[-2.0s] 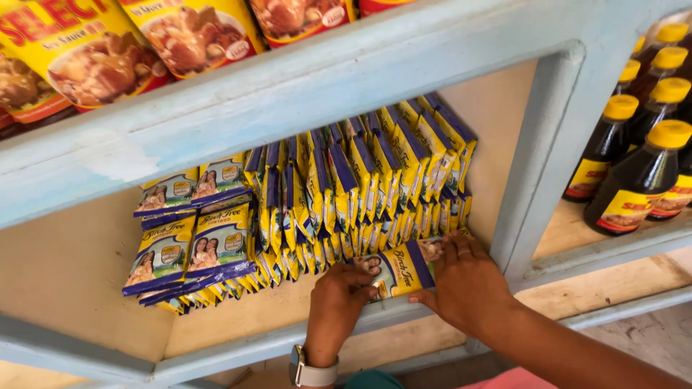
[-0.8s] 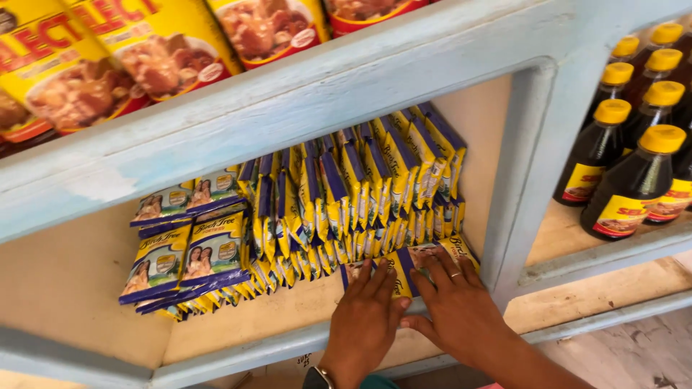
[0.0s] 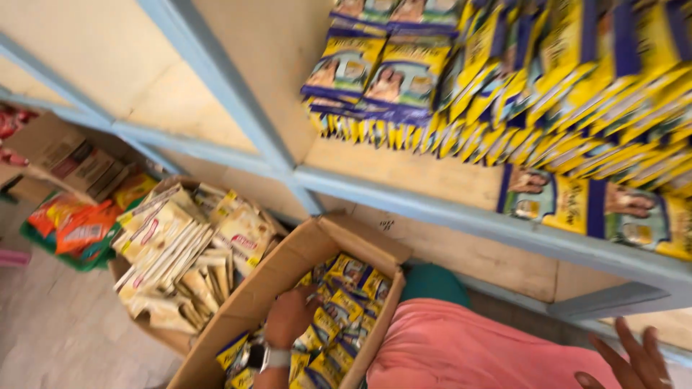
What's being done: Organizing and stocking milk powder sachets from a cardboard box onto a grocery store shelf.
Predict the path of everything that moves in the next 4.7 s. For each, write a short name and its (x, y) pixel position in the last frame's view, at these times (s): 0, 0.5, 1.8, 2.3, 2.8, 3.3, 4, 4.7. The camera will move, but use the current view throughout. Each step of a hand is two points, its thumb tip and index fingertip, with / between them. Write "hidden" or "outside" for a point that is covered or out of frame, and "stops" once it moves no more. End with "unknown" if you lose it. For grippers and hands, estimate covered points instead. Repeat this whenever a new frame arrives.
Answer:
yellow Birch Tree twin sachet: hidden (353, 302) (421, 283) (435, 271) (450, 258) (566, 187) (563, 196) (573, 193)
left hand: (321, 298)/(317, 287) (342, 305)/(337, 298) unknown
right hand: (574, 367)/(593, 336) (485, 362)/(478, 324) (531, 327)/(520, 311) unknown

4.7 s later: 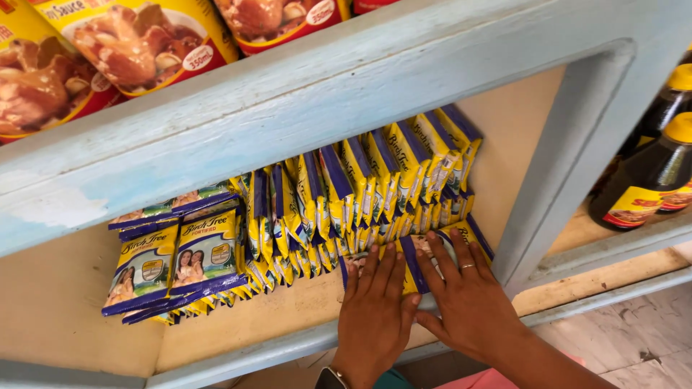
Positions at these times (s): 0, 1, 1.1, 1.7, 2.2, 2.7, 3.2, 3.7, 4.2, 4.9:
yellow Birch Tree twin sachet: (413, 263) (469, 248) (469, 248) (469, 248) (469, 248) (469, 248) (469, 248) (469, 248) hidden hidden
yellow Birch Tree twin sachet: hidden hidden hidden outside outside outside (384, 287) (402, 267) (424, 265) (420, 263)
left hand: (417, 294)/(399, 254) outside outside outside outside unknown
right hand: (415, 311)/(420, 247) outside outside outside outside outside (443, 297)/(428, 303) (459, 315)/(463, 281) (414, 302)/(429, 243) (435, 278)/(425, 240)

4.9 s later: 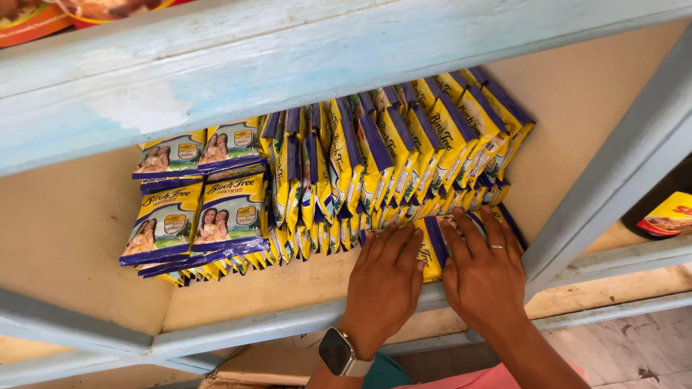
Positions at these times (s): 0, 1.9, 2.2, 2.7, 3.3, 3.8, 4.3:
yellow Birch Tree twin sachet: (435, 244) (448, 253) stops
yellow Birch Tree twin sachet: hidden outside outside outside (356, 387) (286, 298) (293, 290)
left hand: (420, 264)/(418, 231) outside outside outside outside/(269, 385) (224, 291)/(218, 287) (261, 310)/(261, 297)
right hand: (450, 260)/(445, 221) outside outside (367, 381)/outside (443, 377)/(448, 362) (342, 302)/(334, 286) (316, 356)/(313, 298)

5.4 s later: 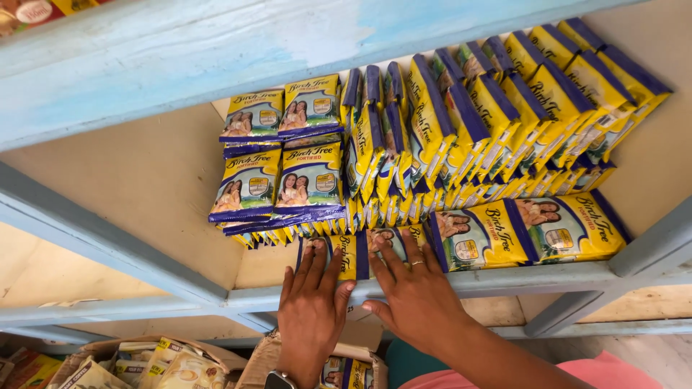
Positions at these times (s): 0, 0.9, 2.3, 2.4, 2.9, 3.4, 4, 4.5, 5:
yellow Birch Tree twin sachet: hidden hidden outside outside outside outside (359, 257) (363, 257) (365, 256)
left hand: (353, 280)/(338, 251) outside outside outside outside unknown
right hand: (365, 306)/(370, 253) outside outside outside (473, 384)/(465, 386) (520, 380)/(525, 370) (419, 229)/(420, 218) (371, 304)/(378, 249) (377, 302)/(383, 248)

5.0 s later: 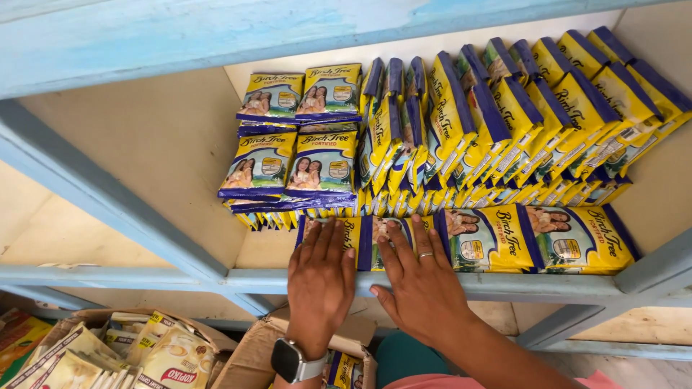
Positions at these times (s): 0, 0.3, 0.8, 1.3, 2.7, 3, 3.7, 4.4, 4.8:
yellow Birch Tree twin sachet: hidden hidden hidden hidden outside outside outside (356, 234) (358, 234)
left hand: (350, 251)/(339, 223) (343, 249)/(337, 222) (338, 250)/(328, 219) outside/(289, 385) outside outside unknown
right hand: (374, 288)/(383, 238) (371, 288)/(384, 236) (366, 285)/(376, 238) outside (271, 368)/(273, 371) (286, 343)/(289, 350) (394, 376)/(396, 371) (380, 252)/(379, 222) (366, 268)/(370, 226)

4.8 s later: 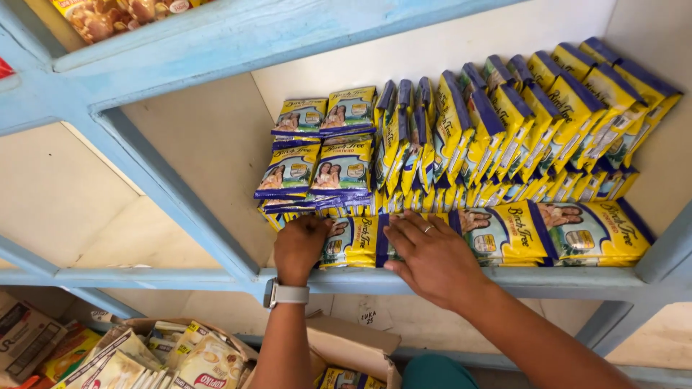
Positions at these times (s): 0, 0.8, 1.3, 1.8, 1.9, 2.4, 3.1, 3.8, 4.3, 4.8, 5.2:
yellow Birch Tree twin sachet: hidden hidden hidden hidden hidden outside outside outside (459, 275) (533, 234) (538, 238)
left hand: (329, 220)/(321, 225) (349, 244)/(345, 220) (302, 375)/(302, 358) outside outside outside outside unknown
right hand: (387, 265)/(391, 229) (388, 269)/(390, 227) outside outside outside outside outside outside/(370, 367) (572, 258)/(584, 260) (516, 267)/(538, 219) (516, 268)/(539, 222)

